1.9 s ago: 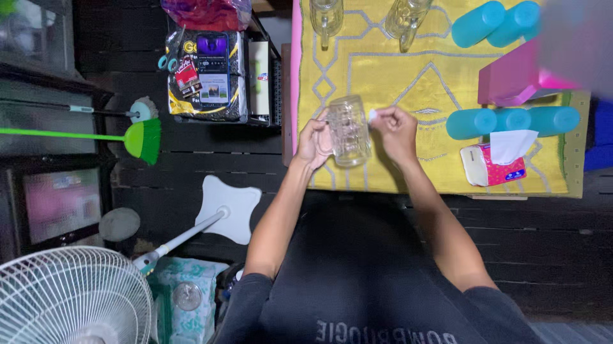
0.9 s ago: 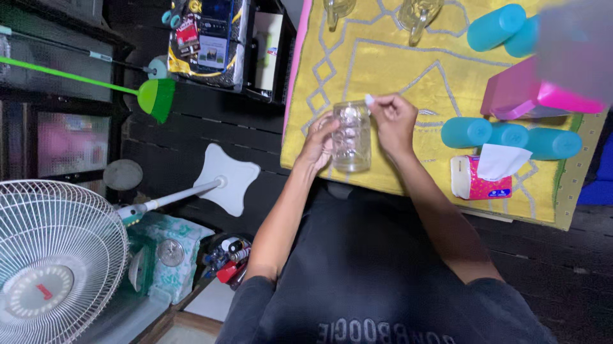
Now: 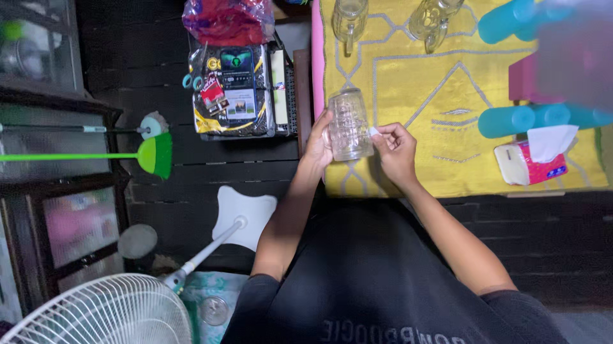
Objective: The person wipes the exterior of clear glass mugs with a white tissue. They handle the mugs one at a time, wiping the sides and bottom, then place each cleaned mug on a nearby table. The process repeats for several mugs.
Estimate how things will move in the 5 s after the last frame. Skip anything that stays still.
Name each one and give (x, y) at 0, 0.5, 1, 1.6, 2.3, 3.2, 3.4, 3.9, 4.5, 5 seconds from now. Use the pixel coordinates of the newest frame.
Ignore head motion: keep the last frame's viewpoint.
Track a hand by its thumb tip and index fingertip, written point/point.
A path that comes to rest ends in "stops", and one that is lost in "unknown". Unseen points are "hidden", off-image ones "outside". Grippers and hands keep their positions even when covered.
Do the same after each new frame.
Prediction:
clear glass mug: (349, 125) (371, 129) (364, 124) (367, 124) (378, 135) (384, 132) (381, 136) (372, 139) (370, 132) (368, 128)
small wad of white tissue: (374, 132) (397, 114) (381, 127) (385, 130) (391, 108) (390, 109) (382, 120) (403, 118) (401, 112) (392, 119)
left hand: (330, 112)/(343, 105) (356, 115)/(355, 107) (356, 112)/(357, 100) (350, 113)/(369, 107) (365, 120)/(379, 114) (396, 153)/(380, 108) (396, 154)/(378, 107) (387, 148)/(369, 110) (371, 135)/(363, 108) (368, 129)/(357, 102)
right hand: (374, 135)/(375, 132) (392, 119)/(393, 113) (387, 129)/(386, 128) (395, 132)/(391, 130) (396, 107)/(394, 107) (397, 110)/(392, 103) (392, 123)/(386, 116) (412, 118)/(406, 113) (405, 119)/(403, 111) (397, 121)/(394, 118)

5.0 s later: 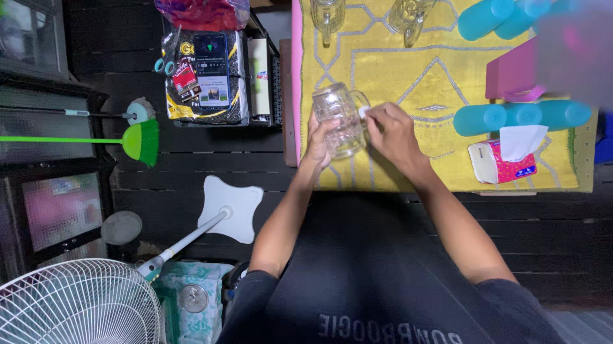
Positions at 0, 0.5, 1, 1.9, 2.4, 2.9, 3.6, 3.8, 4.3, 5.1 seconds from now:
clear glass mug: (339, 120) (334, 116) (329, 117) (336, 106) (336, 106) (335, 108) (343, 109) (340, 105) (346, 109) (350, 118)
small wad of white tissue: (364, 112) (361, 107) (376, 106) (351, 132) (354, 124) (350, 126) (353, 131) (361, 140) (373, 117) (375, 106)
left hand: (337, 121)/(330, 93) (328, 116)/(330, 96) (322, 116)/(334, 102) (328, 106)/(322, 96) (330, 104)/(318, 92) (327, 103)/(318, 98) (339, 106)/(322, 96) (334, 103)/(320, 94) (333, 98)/(351, 94) (331, 104)/(354, 103)
right hand: (369, 115)/(365, 111) (368, 111)/(364, 106) (379, 107)/(378, 103) (353, 140)/(351, 130) (358, 129)/(351, 123) (359, 139)/(354, 126) (361, 135)/(358, 131) (367, 143)/(366, 136) (376, 126)/(377, 120) (383, 112)/(384, 109)

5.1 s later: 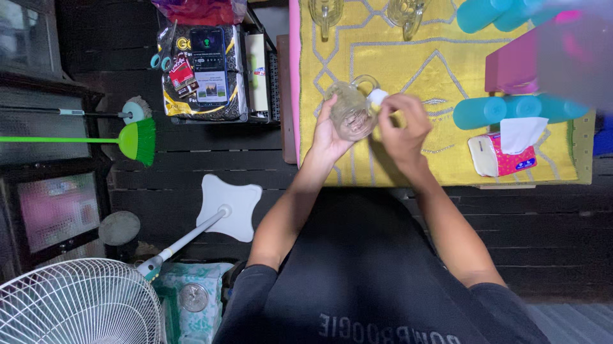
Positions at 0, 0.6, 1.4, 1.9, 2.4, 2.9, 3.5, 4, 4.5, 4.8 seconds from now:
clear glass mug: (351, 112) (349, 115) (376, 124) (431, 152) (578, 214) outside outside outside outside outside
small wad of white tissue: (376, 97) (368, 98) (417, 140) (445, 163) (562, 226) outside outside outside outside outside
left hand: (331, 97)/(355, 96) (334, 103)/(359, 104) (375, 139)/(376, 94) (415, 160)/(428, 122) (545, 228)/(566, 181) outside outside outside outside outside
right hand: (385, 103)/(386, 101) (370, 110)/(372, 104) (391, 129)/(392, 121) (438, 168)/(451, 154) (540, 225)/(577, 218) outside outside outside outside outside

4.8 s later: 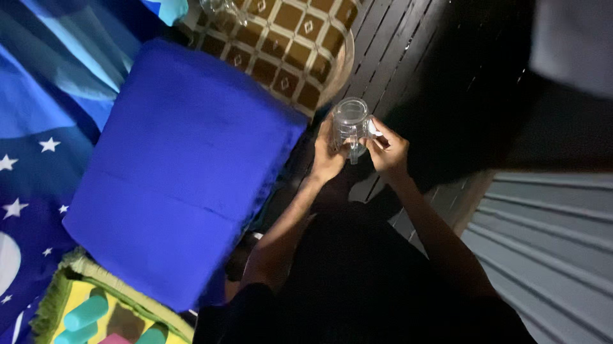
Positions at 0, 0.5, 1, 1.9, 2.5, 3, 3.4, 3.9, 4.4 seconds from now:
clear glass mug: (351, 124) (328, 36) outside outside outside outside outside outside hidden
small wad of white tissue: (374, 129) (354, 44) outside outside outside outside (342, 0) (321, 124) (328, 215)
left hand: (347, 145)/(338, 112) (336, 66)/(314, 34) outside outside outside outside (345, 19)/(326, 17) (341, 145)/(325, 156) (349, 230)/(338, 250)
right hand: (367, 137)/(371, 117) (348, 52)/(349, 32) outside outside outside outside (350, 3)/(339, 2) (327, 123)/(319, 127) (330, 217)/(327, 217)

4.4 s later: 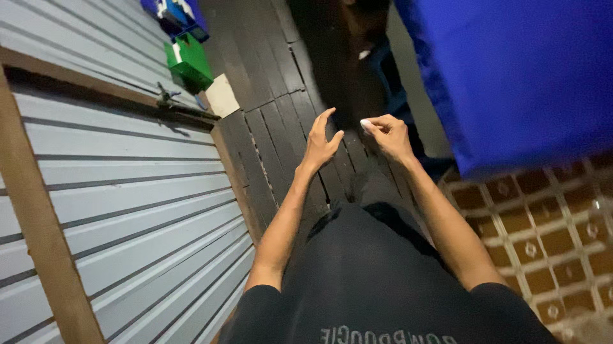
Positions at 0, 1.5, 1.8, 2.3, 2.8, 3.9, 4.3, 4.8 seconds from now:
small wad of white tissue: (367, 124) outside outside outside outside outside outside outside
left hand: (340, 131)/(333, 109) outside outside outside outside outside outside outside
right hand: (365, 124)/(365, 122) outside outside outside outside outside outside outside

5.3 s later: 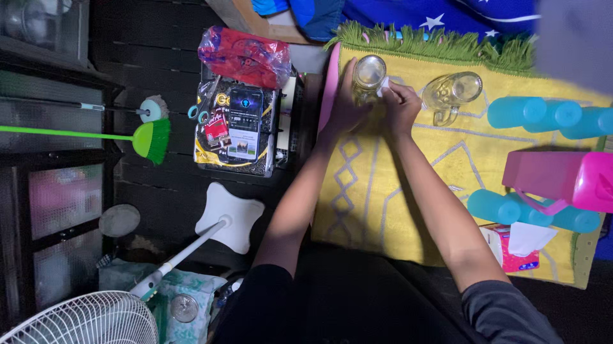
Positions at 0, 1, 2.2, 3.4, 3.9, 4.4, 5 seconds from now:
clear glass mug: (368, 79) (368, 171) (381, 193) (369, 197) (371, 195) (376, 183) (367, 184)
small wad of white tissue: (384, 86) (370, 192) (408, 246) (398, 207) (398, 201) (396, 200) (394, 198)
left hand: (374, 101)/(353, 57) (356, 179)/(365, 163) (392, 215)/(392, 194) (365, 222)/(373, 197) (364, 217)/(373, 194) (368, 199)/(367, 176) (382, 221)/(372, 189)
right hand: (384, 91)/(387, 83) (375, 205)/(371, 189) (411, 251)/(411, 248) (399, 211)/(396, 206) (397, 203)/(391, 202) (398, 200)/(389, 194) (394, 202)/(394, 196)

